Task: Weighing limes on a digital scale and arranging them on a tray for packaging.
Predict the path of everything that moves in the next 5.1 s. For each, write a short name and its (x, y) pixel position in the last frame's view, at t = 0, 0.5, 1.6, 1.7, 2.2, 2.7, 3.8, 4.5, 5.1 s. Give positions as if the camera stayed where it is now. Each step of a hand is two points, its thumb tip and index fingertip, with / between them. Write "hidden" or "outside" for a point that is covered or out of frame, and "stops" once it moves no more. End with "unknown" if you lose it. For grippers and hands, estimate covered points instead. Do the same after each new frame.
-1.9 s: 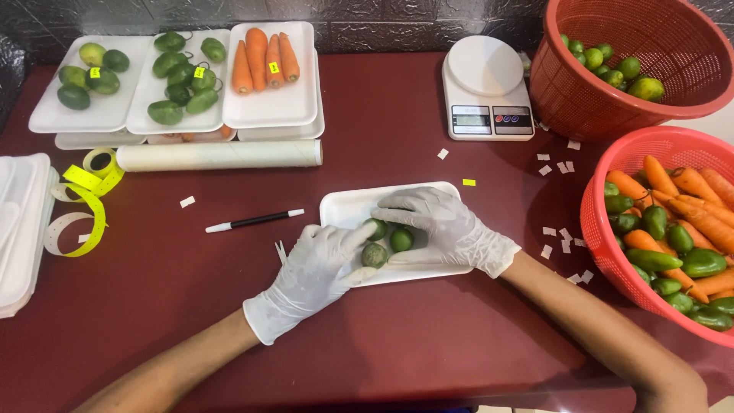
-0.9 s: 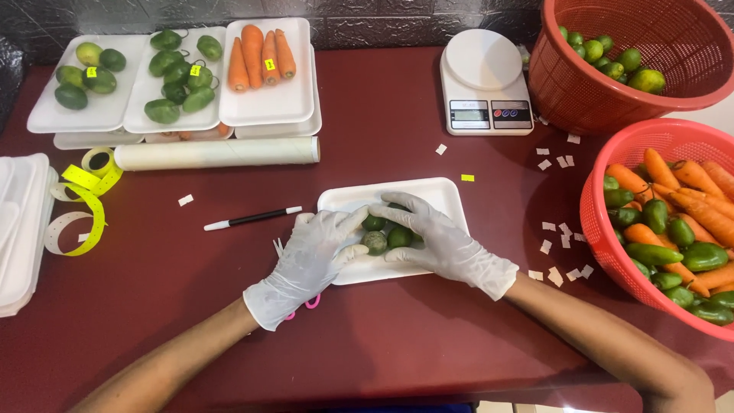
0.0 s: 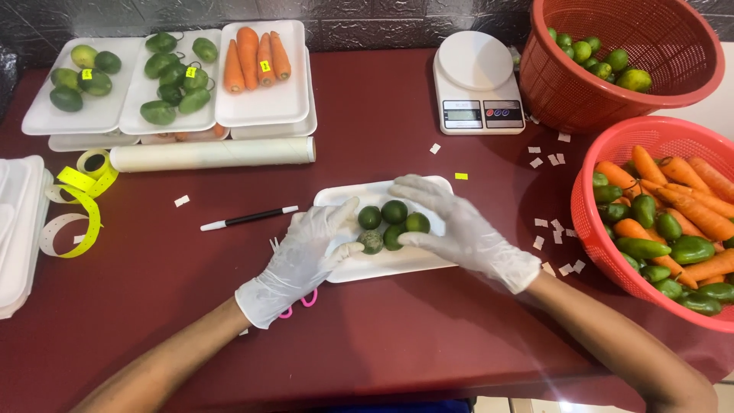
white foam tray: (387, 228) (391, 230) (416, 243) (421, 243) (470, 225) (506, 207) (507, 208) (515, 204) (515, 204)
yellow-green lime: (417, 224) (419, 225) (412, 207) (415, 206) (465, 190) (508, 171) (496, 163) stops
mottled green lime: (370, 242) (369, 242) (449, 256) (454, 254) (508, 232) (532, 214) (542, 216) stops
dark green lime: (369, 217) (368, 217) (399, 276) (405, 283) (452, 263) (487, 236) (494, 241) (505, 235) hidden
dark green lime: (393, 211) (395, 213) (403, 229) (408, 229) (457, 211) (501, 189) (499, 194) (507, 186) (507, 186)
green lime: (395, 236) (396, 237) (427, 227) (430, 226) (481, 207) (518, 194) (522, 183) stops
black marker with white ends: (249, 217) (249, 217) (249, 217) (249, 217) (249, 217) (249, 217) (285, 212) (221, 212) (141, 212)
left hand: (359, 252)/(355, 203) (333, 218)/(334, 199) (369, 287)/(343, 302) (376, 287)/(348, 299) (436, 280)/(425, 281) (463, 255)/(449, 260) (286, 221)/(296, 203) (207, 209)/(210, 185) (289, 166)/(282, 140)
right hand: (399, 244)/(391, 191) (440, 278)/(431, 267) (465, 261)/(451, 252) (466, 255)/(453, 246) (517, 239)/(509, 216) (544, 260)/(539, 231) (503, 275)/(472, 251) (483, 270)/(478, 249) (371, 189)/(368, 163)

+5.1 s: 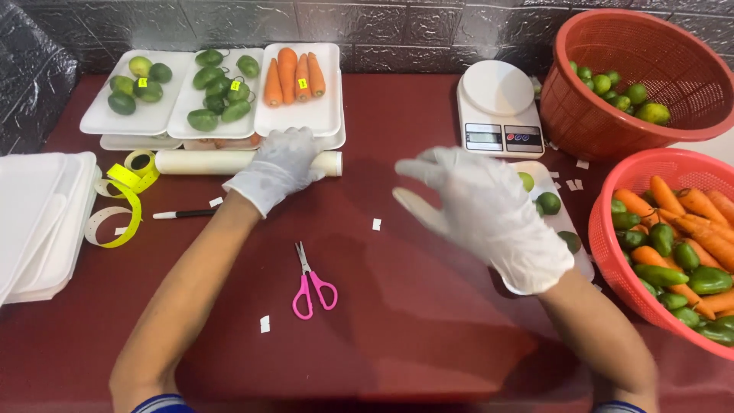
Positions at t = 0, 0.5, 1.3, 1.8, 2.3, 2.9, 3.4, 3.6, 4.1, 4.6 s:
roll of cling film: (249, 163) (248, 150) (385, 153) (397, 165) (356, 188) (332, 201) (334, 209) (334, 208) (362, 172) (379, 119)
left hand: (319, 174)/(315, 150) (312, 140)/(318, 131) (365, 128)/(379, 62) (382, 141)/(403, 74) (362, 117)/(393, 62) (372, 106)/(395, 77) (375, 104)/(398, 85) (373, 109)/(393, 76) (331, 82)/(365, 60) (372, 164)/(373, 133)
right hand: (405, 197)/(403, 174) (395, 144)/(387, 126) (400, 125)/(403, 92) (409, 160)/(431, 57) (411, 126)/(410, 58) (407, 116)/(388, 96) (416, 102)/(409, 138) (396, 133)/(405, 127) (427, 82)/(414, 58) (440, 74)/(374, 100)

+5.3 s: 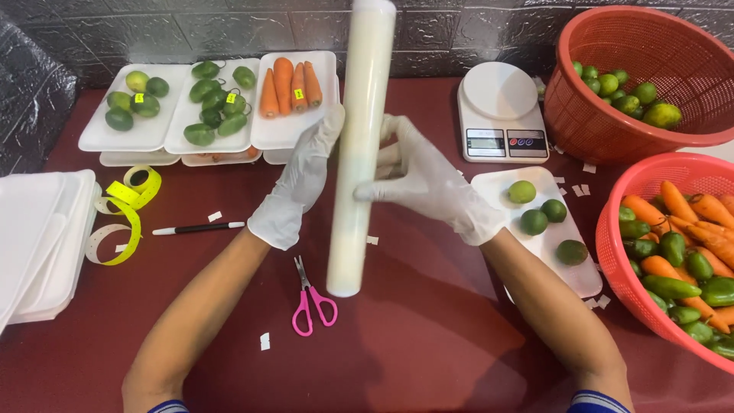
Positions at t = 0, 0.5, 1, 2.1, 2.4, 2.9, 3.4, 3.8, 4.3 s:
roll of cling film: (359, 147) (370, 166) (359, 179) (360, 182) (360, 183) (358, 183) (352, 179) (357, 166) (367, 147)
left hand: (352, 115)/(366, 95) (357, 127)/(377, 130) (355, 126)/(382, 173) (357, 119)/(386, 164) (352, 123)/(384, 162) (344, 122)/(373, 154) (340, 113)/(366, 134) (342, 117)/(361, 125) (377, 103)/(377, 98)
right hand: (353, 195)/(369, 142) (394, 128)/(407, 74) (405, 110)/(393, 105) (394, 124)/(388, 86) (379, 147)/(385, 91) (372, 167)/(363, 123) (369, 174)/(352, 140) (339, 187)/(347, 109) (366, 166)/(352, 116)

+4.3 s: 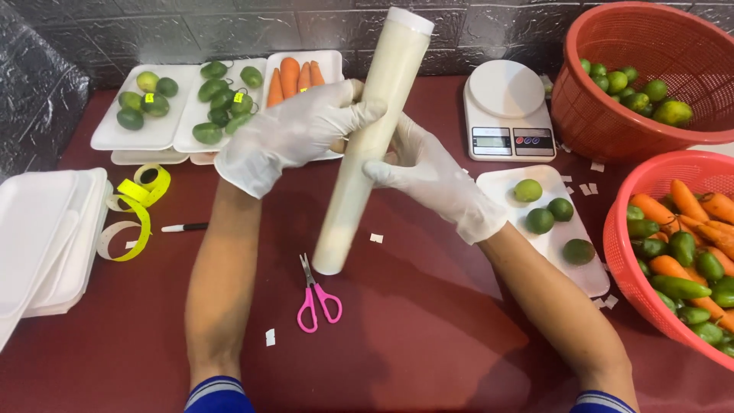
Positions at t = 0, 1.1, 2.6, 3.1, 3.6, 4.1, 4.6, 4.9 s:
roll of cling film: (368, 143) (368, 131) (346, 110) (339, 108) (336, 107) (334, 108) (337, 113) (349, 146)
left hand: (378, 99)/(378, 94) (361, 79)/(379, 85) (328, 52)/(353, 72) (319, 51)/(346, 71) (314, 49)/(340, 63) (308, 44)/(340, 61) (316, 63)/(348, 71) (351, 114)/(368, 95)
right hand: (367, 161)/(353, 111) (368, 158)/(350, 137) (365, 192)/(356, 100) (355, 201)/(326, 145) (351, 213)/(324, 168) (356, 226)/(323, 154) (365, 221)/(330, 169) (419, 94)/(407, 92)

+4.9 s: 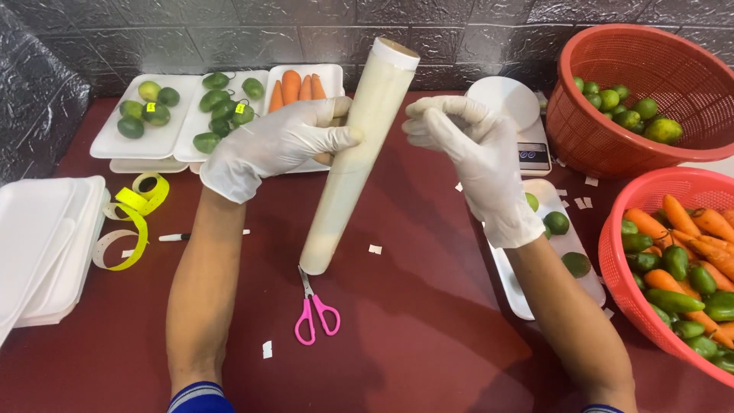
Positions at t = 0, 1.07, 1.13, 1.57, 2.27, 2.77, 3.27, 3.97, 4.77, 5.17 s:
roll of cling film: (354, 161) (369, 170) (368, 168) (364, 176) (351, 162) (342, 188) (336, 186) (356, 181) (346, 173) (348, 172)
left hand: (357, 130)/(373, 111) (389, 158)/(363, 160) (381, 156)/(356, 162) (375, 154)/(387, 152) (349, 118)/(358, 115) (365, 158)/(380, 169) (316, 122)/(350, 113) (378, 144)/(396, 145) (307, 77)/(345, 80) (356, 131)/(364, 138)
right hand: (425, 113)/(412, 111) (450, 120)/(447, 126) (453, 113)/(450, 123) (454, 97)/(453, 113) (427, 106)/(387, 116) (413, 116)/(377, 128) (405, 130)/(394, 142) (437, 105)/(433, 114) (393, 137)/(375, 145) (385, 142)/(379, 147)

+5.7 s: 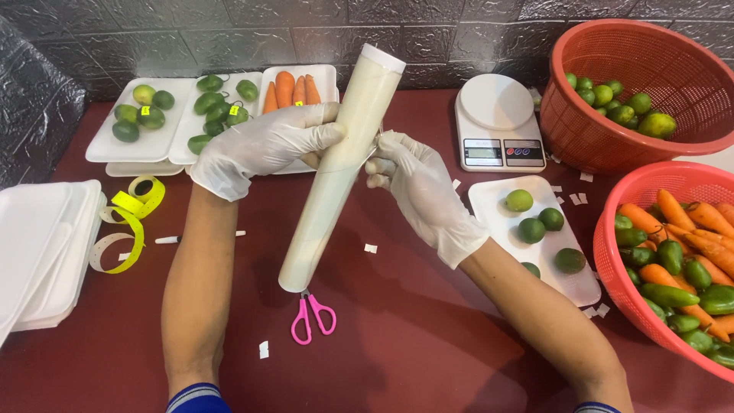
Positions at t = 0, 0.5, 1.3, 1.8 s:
roll of cling film: (338, 170) (339, 162) (342, 154) (335, 168)
left hand: (353, 129)/(363, 134) (333, 116)/(349, 101) (333, 107)/(357, 95) (281, 67)/(333, 73)
right hand: (377, 139)/(372, 148) (382, 139)/(369, 136) (364, 164)/(368, 148) (410, 108)/(362, 117)

